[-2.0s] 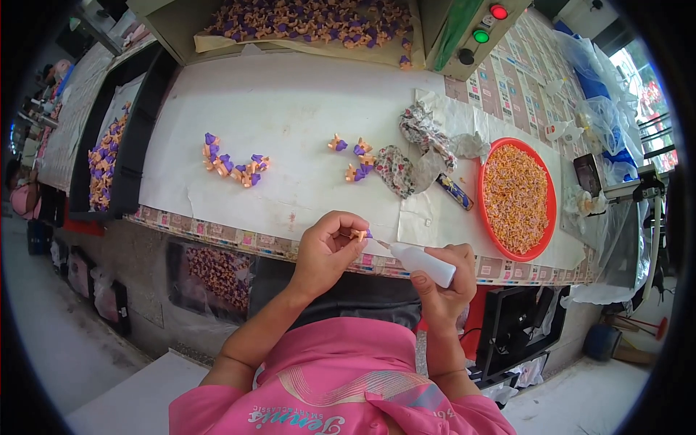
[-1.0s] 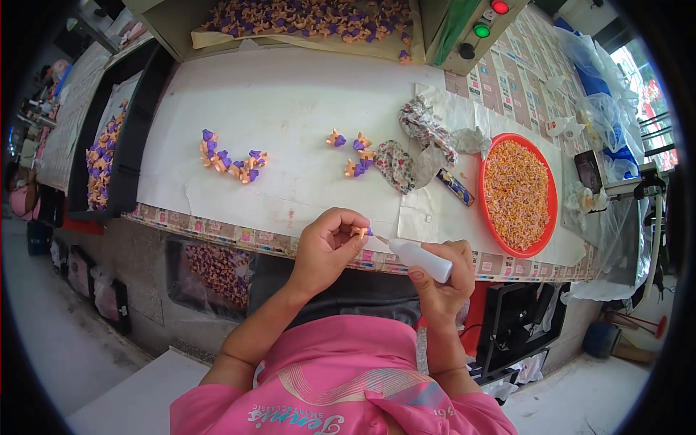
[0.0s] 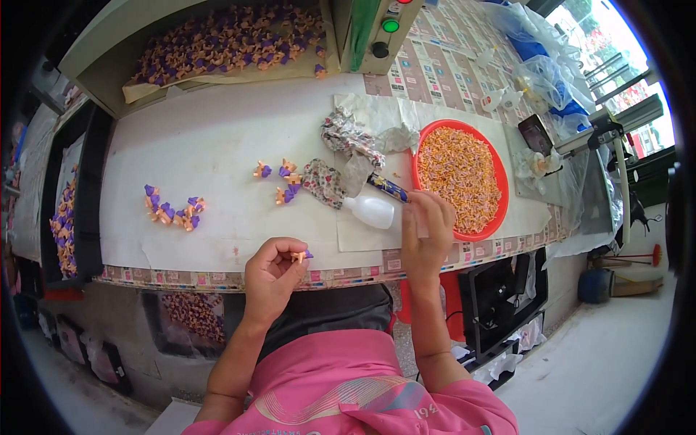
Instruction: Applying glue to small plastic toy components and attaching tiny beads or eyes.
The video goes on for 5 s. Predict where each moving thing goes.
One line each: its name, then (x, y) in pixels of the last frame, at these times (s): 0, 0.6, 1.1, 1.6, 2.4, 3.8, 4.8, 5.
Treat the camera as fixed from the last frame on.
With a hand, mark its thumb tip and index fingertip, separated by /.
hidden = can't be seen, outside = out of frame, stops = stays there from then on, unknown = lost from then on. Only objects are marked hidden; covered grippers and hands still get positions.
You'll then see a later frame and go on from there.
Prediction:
purple and peach toy figure: (301, 256) (297, 263) (292, 262) (289, 262) (289, 265) (293, 273) (207, 222) (204, 220)
left hand: (300, 268)/(296, 254) (300, 276)/(296, 261) (279, 274)/(276, 260) (263, 277)/(260, 263) (259, 276)/(258, 267) (265, 285)/(264, 278) (193, 232)/(189, 225) (191, 225)/(188, 215)
right hand: (402, 216)/(409, 204) (439, 197)/(442, 192) (343, 256)/(342, 251) (284, 276)/(279, 269) (269, 281)/(268, 274) (276, 283)/(279, 278) (341, 240)/(344, 225) (345, 232)/(352, 212)

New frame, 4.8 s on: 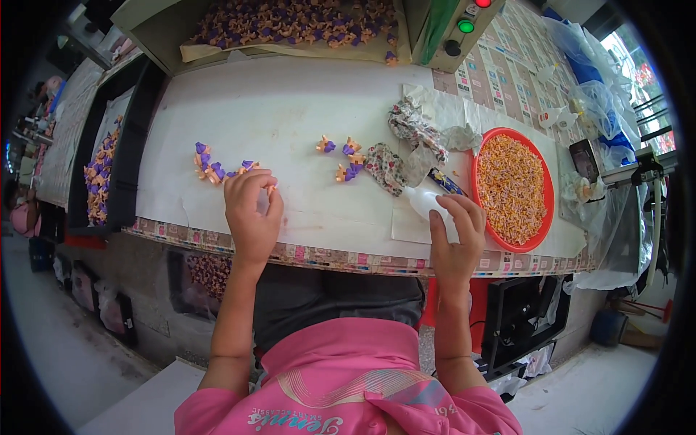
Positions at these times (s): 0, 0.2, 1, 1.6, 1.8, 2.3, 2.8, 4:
white plastic glue bottle: (426, 203) (429, 202) (431, 239) (426, 255) (425, 256) (423, 256) (425, 257) (430, 203)
purple and peach toy figure: (270, 188) (267, 186) (256, 177) stops
purple and peach toy figure: (345, 173) (345, 173) (358, 206) (363, 234) (363, 234) (363, 235) hidden (368, 239)
left hand: (273, 191)/(271, 182) (272, 183)/(272, 170) (357, 214)/(356, 202) (362, 244)/(361, 229) stops
right hand: (434, 216)/(440, 201) (436, 209)/(446, 191) (416, 251)/(437, 231) (404, 267)/(428, 246) (404, 268)/(427, 248) (400, 267)/(424, 248) (405, 265)/(426, 247) (527, 191)/(530, 183)

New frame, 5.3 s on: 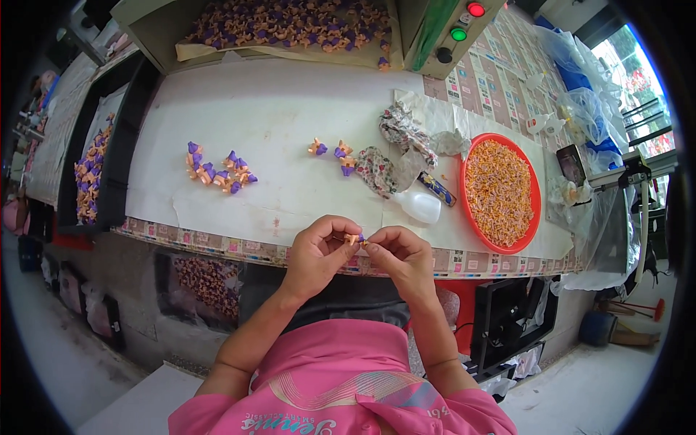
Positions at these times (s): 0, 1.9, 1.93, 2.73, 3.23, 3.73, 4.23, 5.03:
white plastic glue bottle: (419, 206) (419, 206) (419, 206) (419, 206) (418, 203) (422, 224) (417, 259) (409, 260)
purple and peach toy figure: (355, 238) (354, 248) (354, 248) (340, 235) (300, 204) (262, 174) stops
purple and peach toy figure: (318, 148) (318, 148) (318, 148) (318, 148) (318, 148) (325, 180) (351, 234) (351, 237)
left hand: (357, 243)/(358, 230) (349, 252)/(353, 240) (349, 252)/(353, 240) (341, 237)/(343, 228) (302, 161)/(302, 142) (337, 187)/(341, 175) (353, 243)/(352, 227) (354, 246)/(351, 231)
right hand: (369, 248)/(369, 242) (360, 251)/(363, 246) (360, 251)/(364, 246) (369, 249)/(370, 243) (440, 209)/(448, 194) (420, 232)/(436, 220) (401, 272)/(422, 250) (391, 275)/(413, 249)

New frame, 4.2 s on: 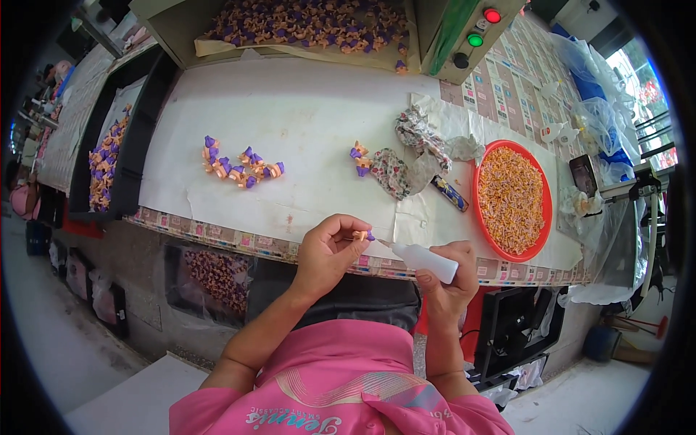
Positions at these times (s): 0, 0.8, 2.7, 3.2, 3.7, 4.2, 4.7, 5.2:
white plastic glue bottle: (427, 262) (420, 262) (432, 216) stops
purple and peach toy figure: (363, 235) (363, 238) (383, 242) (378, 242) (379, 243) (375, 244) (380, 248) (370, 243)
left hand: (366, 241)/(366, 226) (367, 245)/(365, 230) (407, 248)/(404, 235) (398, 248)/(396, 233) (400, 250)/(398, 235) (392, 253)/(389, 239) (410, 254)/(407, 240) (378, 247)/(379, 233)
right hand: (411, 271)/(433, 251) (402, 274)/(424, 249) (523, 199)/(527, 192) (515, 199)/(517, 193) (514, 194)/(517, 193) (513, 194)/(513, 194) (511, 222)/(513, 218) (391, 255)/(396, 247)

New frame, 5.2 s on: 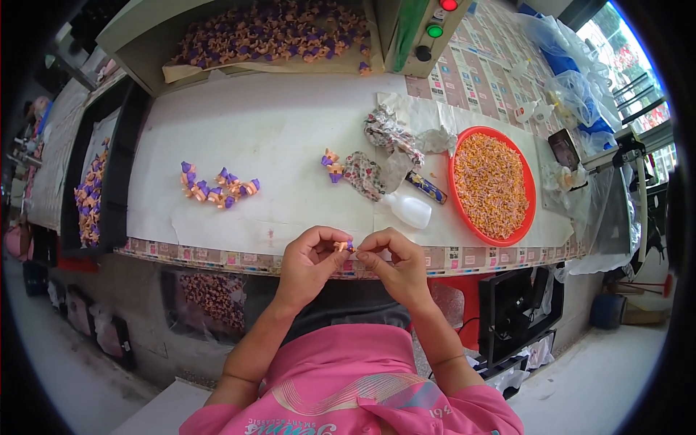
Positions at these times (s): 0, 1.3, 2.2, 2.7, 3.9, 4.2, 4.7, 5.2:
white plastic glue bottle: (409, 210) (409, 210) (409, 210) (409, 210) (409, 210) (409, 210) (408, 209) (417, 234)
purple and peach toy figure: (345, 247) (350, 250) (350, 261) (351, 263) (345, 260) (250, 200) (229, 191) (229, 191)
purple and peach toy figure: (335, 174) (335, 174) (335, 174) (335, 174) (335, 174) (335, 174) (335, 174) (337, 193)
left hand: (346, 251)/(346, 237) (344, 254)/(346, 242) (345, 264)/(347, 254) (343, 266)/(347, 254) (340, 260)/(342, 252) (251, 206)/(251, 196) (301, 179)/(301, 168) (344, 200)/(342, 186)
right hand: (361, 257)/(364, 249) (355, 256)/(362, 250) (355, 263)/(362, 256) (354, 263)/(364, 258) (353, 261)/(357, 248) (415, 224)/(418, 215) (410, 220)/(423, 199) (407, 242)/(421, 224)

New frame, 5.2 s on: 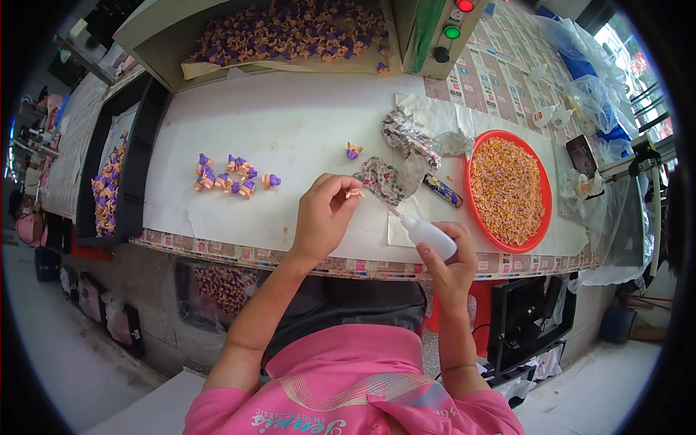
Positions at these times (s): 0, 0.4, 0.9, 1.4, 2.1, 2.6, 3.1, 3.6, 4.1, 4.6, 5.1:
white plastic glue bottle: (431, 237) (420, 260) (413, 262) (415, 263) (426, 220) stops
purple and peach toy figure: (353, 194) (357, 240) (356, 243) (360, 243) (366, 244) (373, 245) (371, 244) (367, 245) stops
left hand: (357, 201)/(356, 187) (356, 247)/(352, 234) (353, 249)/(349, 236) unknown
right hand: (418, 246)/(432, 228) (401, 271)/(420, 249) (391, 272)/(410, 250) (394, 271)/(413, 251) (423, 224)/(439, 219) (511, 203)/(513, 194) (489, 187)/(490, 179) (491, 186)/(493, 181) (489, 197)/(491, 193) (382, 257)/(383, 252) (379, 253)/(381, 249)

